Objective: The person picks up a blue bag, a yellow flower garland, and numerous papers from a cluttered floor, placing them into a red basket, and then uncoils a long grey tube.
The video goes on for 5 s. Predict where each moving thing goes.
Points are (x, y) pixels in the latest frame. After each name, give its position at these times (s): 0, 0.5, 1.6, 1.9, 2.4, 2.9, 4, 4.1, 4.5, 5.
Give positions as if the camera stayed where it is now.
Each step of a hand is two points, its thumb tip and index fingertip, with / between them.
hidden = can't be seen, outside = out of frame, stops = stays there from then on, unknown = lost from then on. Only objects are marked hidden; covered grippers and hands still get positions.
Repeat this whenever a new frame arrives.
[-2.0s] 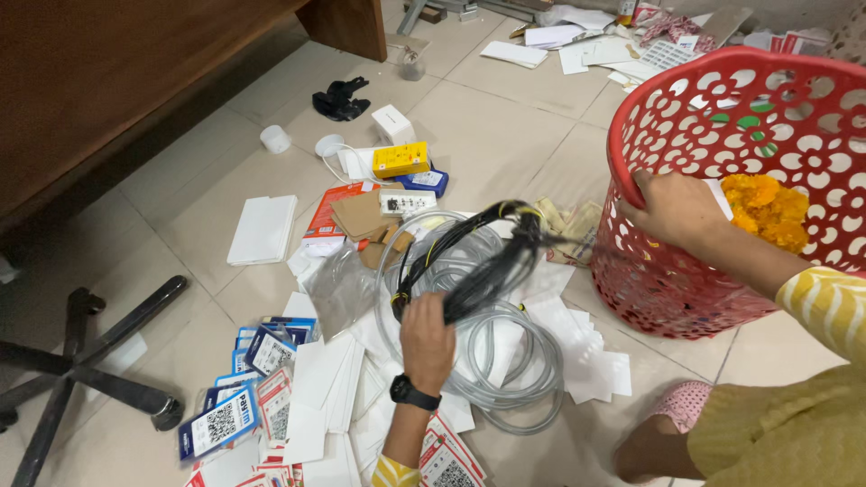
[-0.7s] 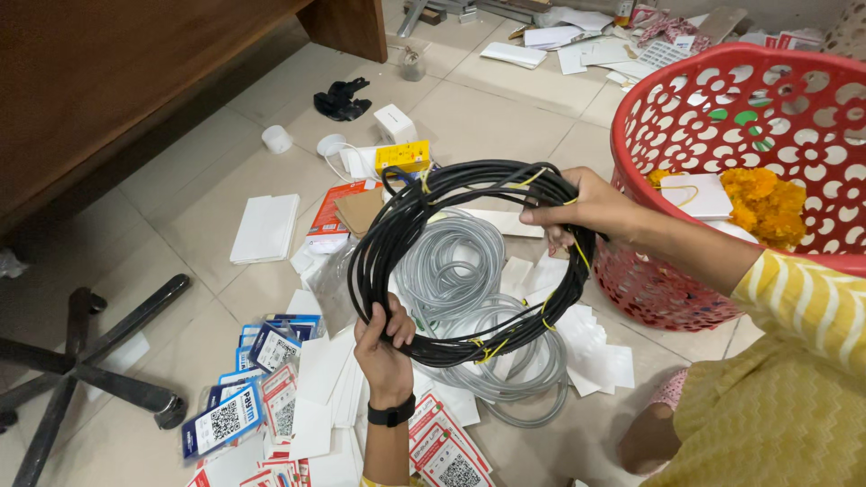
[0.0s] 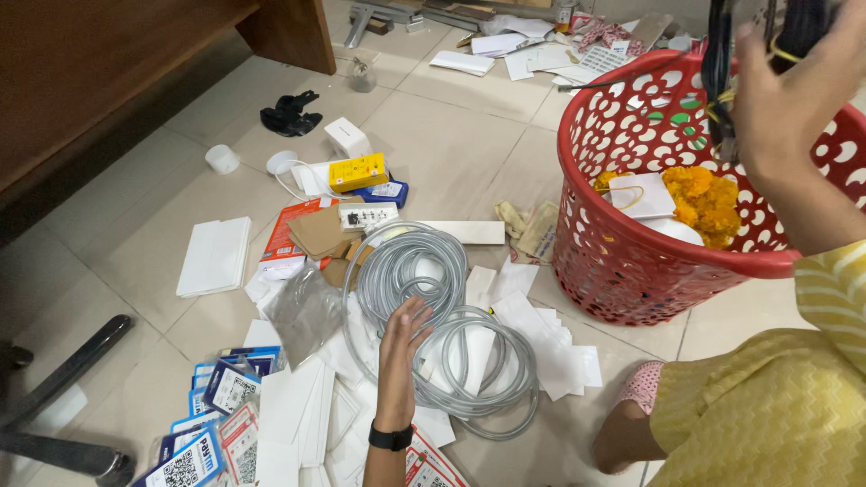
coiled black cable: (765, 68) (678, 191) (664, 180) stops
long grey translucent tube: (440, 318) (440, 318) (442, 315) (441, 315) (445, 322) (446, 318) (440, 321) (443, 319) (404, 272) (391, 292)
left hand: (401, 316)/(417, 298) (427, 313)/(438, 298) (433, 336)/(418, 305) (433, 339)/(422, 321) (448, 382)/(425, 378) (451, 334)/(431, 287) (469, 354)/(452, 341) (428, 301)/(414, 299) (301, 216)/(306, 212) (287, 201)/(293, 202)
right hand: (755, 56)/(802, 23) (645, 232)/(638, 209) (583, 222)/(579, 185) (587, 222)/(582, 188) (588, 225)/(579, 191) (588, 225)/(586, 196) (586, 225)/(579, 199) (586, 224)/(578, 200) (499, 294)/(484, 226) (444, 233)/(438, 238)

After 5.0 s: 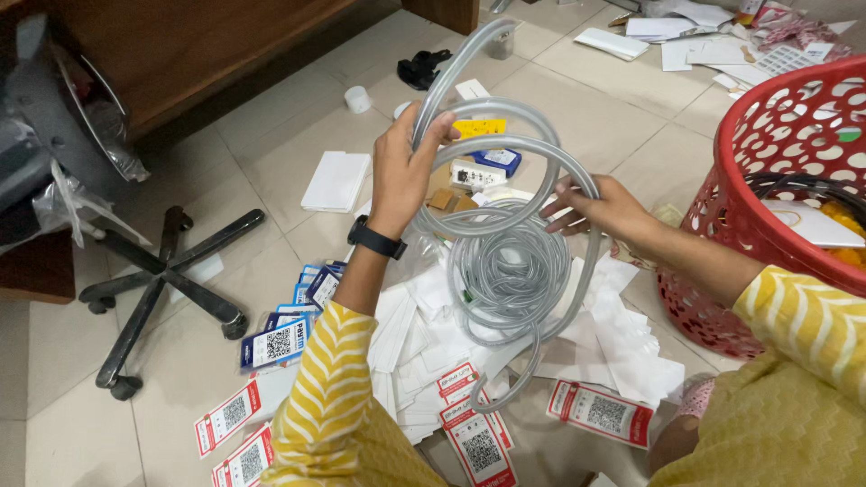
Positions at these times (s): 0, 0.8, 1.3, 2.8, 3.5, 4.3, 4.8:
long grey translucent tube: (503, 223) (523, 240) (519, 257) (528, 234) (528, 235) (546, 246) (519, 248)
left hand: (447, 116)/(447, 122) (286, 144)/(298, 152) (450, 125)/(467, 140) (445, 119)/(441, 156) outside (522, 266)/(501, 245) (532, 154)/(505, 146)
right hand: (562, 188)/(552, 194) (692, 148)/(715, 133) (520, 311)/(495, 286) (559, 209)/(555, 207) (574, 241)/(567, 234) (601, 145)/(582, 139) (517, 233)/(498, 205)

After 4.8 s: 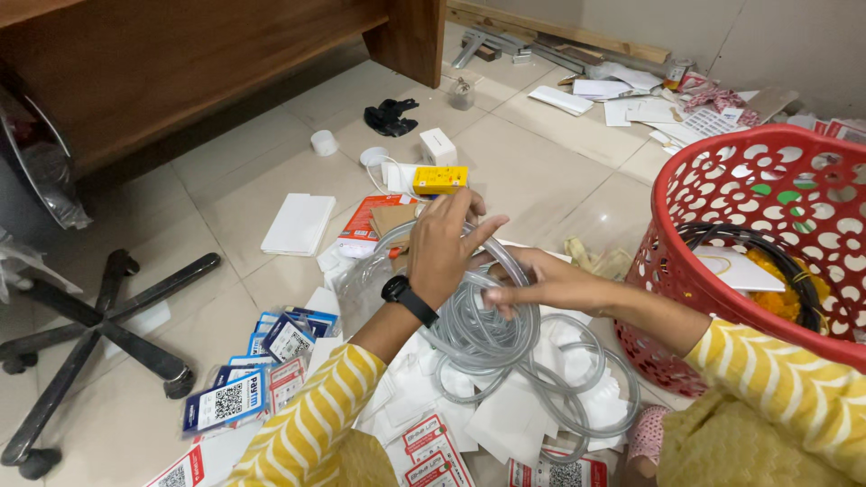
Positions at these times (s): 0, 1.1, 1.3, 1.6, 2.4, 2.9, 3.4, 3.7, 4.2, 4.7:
long grey translucent tube: (494, 311) (501, 298) (480, 276) (452, 268) (473, 292) (485, 296) (461, 295) (456, 286) (494, 282) (500, 302)
left hand: (504, 225)/(479, 216) (481, 218)/(494, 242) (380, 169)/(413, 186) (270, 153)/(312, 166) (419, 219)/(417, 224) (491, 277)/(473, 245) (414, 208)/(390, 196) (349, 199)/(328, 198) (381, 234)/(379, 230) (422, 246)/(426, 248)
right hand: (492, 297)/(472, 268) (521, 266)/(525, 263) (522, 286)/(511, 277) (515, 313)/(509, 305) (533, 224)/(520, 240) (527, 195)/(508, 214) (497, 359)/(486, 345) (514, 280)/(521, 283) (713, 88)/(712, 103) (553, 231)/(549, 218)

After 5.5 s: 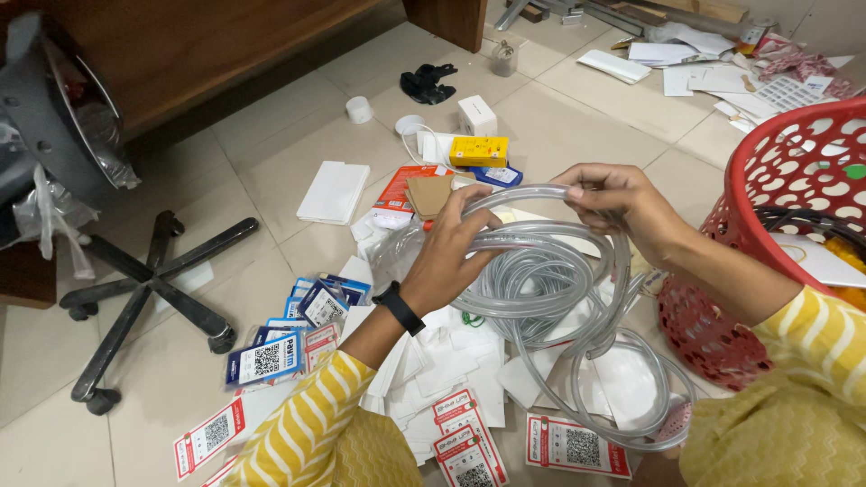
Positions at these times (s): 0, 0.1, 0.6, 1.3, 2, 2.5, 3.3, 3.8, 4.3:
long grey translucent tube: (544, 277) (543, 278) (537, 269) (531, 269) (522, 286) (496, 271) (507, 278) (502, 291) (511, 285)
left hand: (505, 249)/(496, 227) (503, 251)/(496, 225) (476, 243)/(474, 216) (485, 219)/(445, 148) (481, 224)/(483, 229) (382, 180)/(389, 188) (387, 197)/(389, 201) (396, 194)/(402, 205) (474, 225)/(479, 230)
right hand: (572, 191)/(553, 196) (582, 175)/(565, 185) (664, 130)/(645, 144) (532, 267)/(558, 168) (533, 268)/(530, 226) (577, 316)/(584, 310) (575, 177)/(569, 201) (549, 258)/(512, 237) (500, 327)/(481, 321)

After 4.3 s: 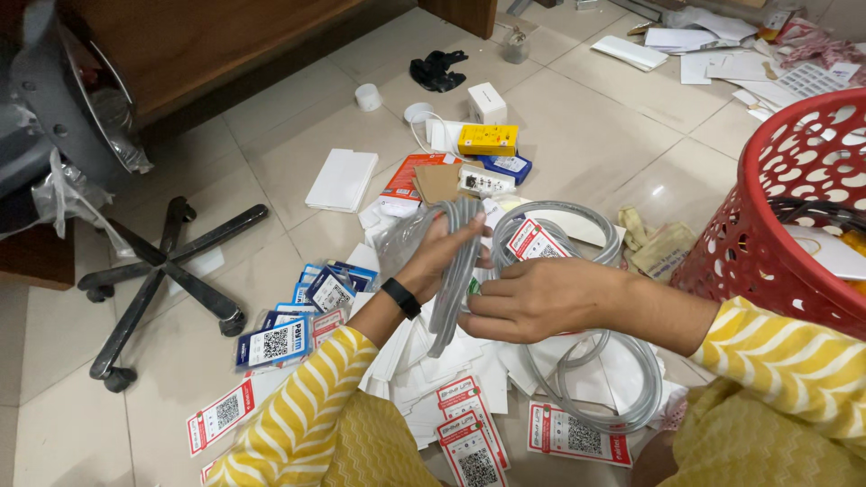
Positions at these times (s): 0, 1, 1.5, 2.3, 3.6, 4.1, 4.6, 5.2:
long grey translucent tube: (514, 277) (508, 279) (507, 266) (508, 261) (520, 290) (550, 314) (518, 286) (521, 287)
left hand: (479, 216)/(484, 221) (399, 189)/(409, 199) (416, 181)/(421, 200) (505, 242)/(475, 206) (515, 281)/(515, 265) (511, 324)/(516, 325) (484, 260)/(508, 253) (485, 227)/(505, 254)
right hand: (502, 318)/(483, 313) (540, 291)/(557, 313) (629, 234)/(633, 225) (535, 276)/(523, 289) (605, 140)/(603, 126) (562, 216)/(541, 203) (555, 211)/(534, 203) (555, 209)/(526, 203)

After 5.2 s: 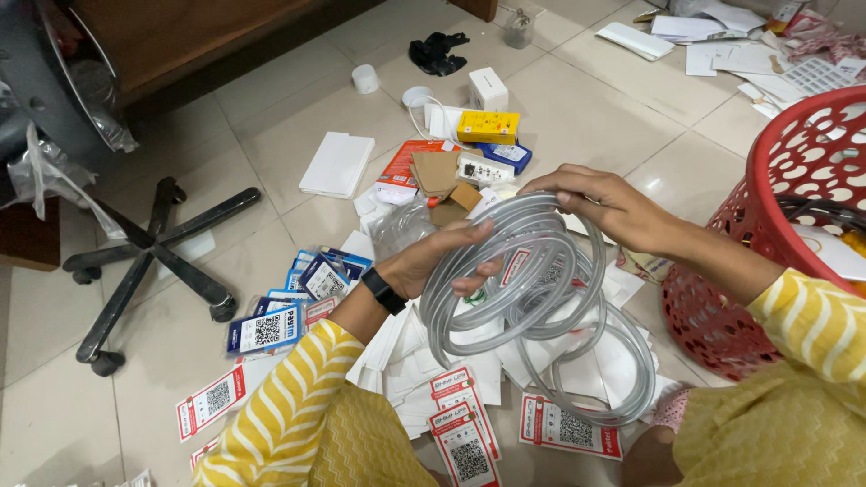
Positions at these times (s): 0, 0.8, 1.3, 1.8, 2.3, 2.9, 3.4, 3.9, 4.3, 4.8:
long grey translucent tube: (521, 281) (481, 230) (476, 228) (472, 237) (482, 241) (480, 243) (477, 254) (517, 279) (490, 252) (489, 247)
left hand: (486, 219)/(506, 247) (355, 140)/(398, 150) (311, 144)/(342, 151) (298, 158)/(314, 167) (331, 160)/(343, 166) (375, 159)/(379, 167) (427, 165)/(426, 183) (490, 213)/(496, 237) (423, 177)/(423, 182) (458, 180)/(450, 177)
right hand: (559, 201)/(528, 194) (552, 277)/(537, 281) (630, 183)/(624, 179) (602, 245)/(594, 232) (598, 214)/(598, 201) (580, 211)/(591, 191) (530, 316)/(508, 295) (503, 262)/(494, 233) (565, 233)/(571, 188) (607, 241)/(613, 245)

